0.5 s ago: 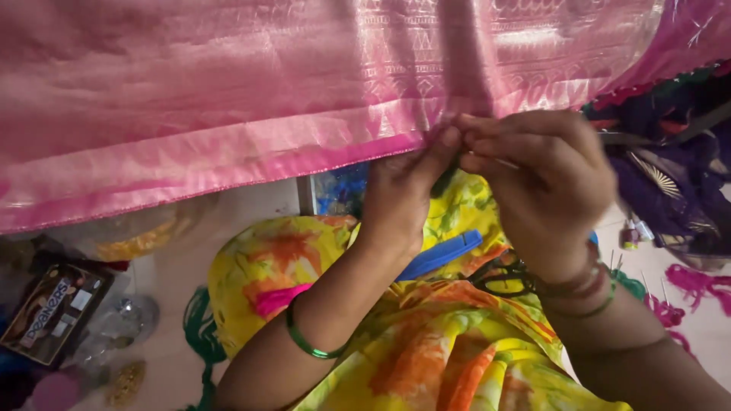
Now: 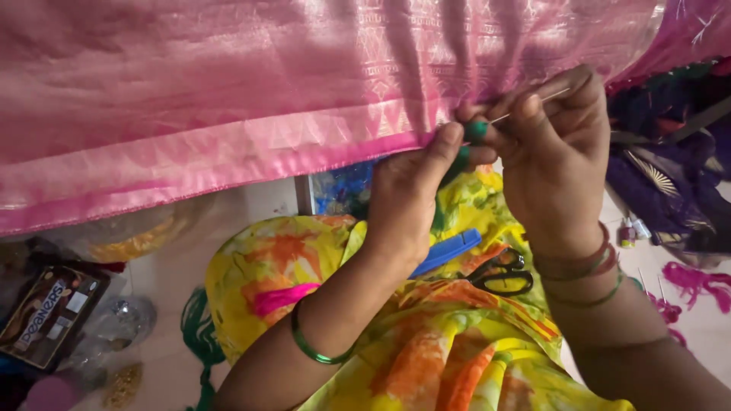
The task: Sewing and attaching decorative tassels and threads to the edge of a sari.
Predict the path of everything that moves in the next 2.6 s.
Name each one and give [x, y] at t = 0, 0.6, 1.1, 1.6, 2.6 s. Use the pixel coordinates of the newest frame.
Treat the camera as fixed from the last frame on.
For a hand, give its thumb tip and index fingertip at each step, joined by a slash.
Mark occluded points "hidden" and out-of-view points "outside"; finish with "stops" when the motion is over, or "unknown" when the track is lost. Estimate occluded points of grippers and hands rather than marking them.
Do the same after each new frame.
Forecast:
green thread bundle: [466, 144] [534, 71] [527, 221] [432, 153] [450, 155]
left hand: [449, 128]/[474, 122] [438, 128]/[454, 114] [437, 171]/[444, 153] [427, 151]/[443, 151] [441, 142]/[438, 137]

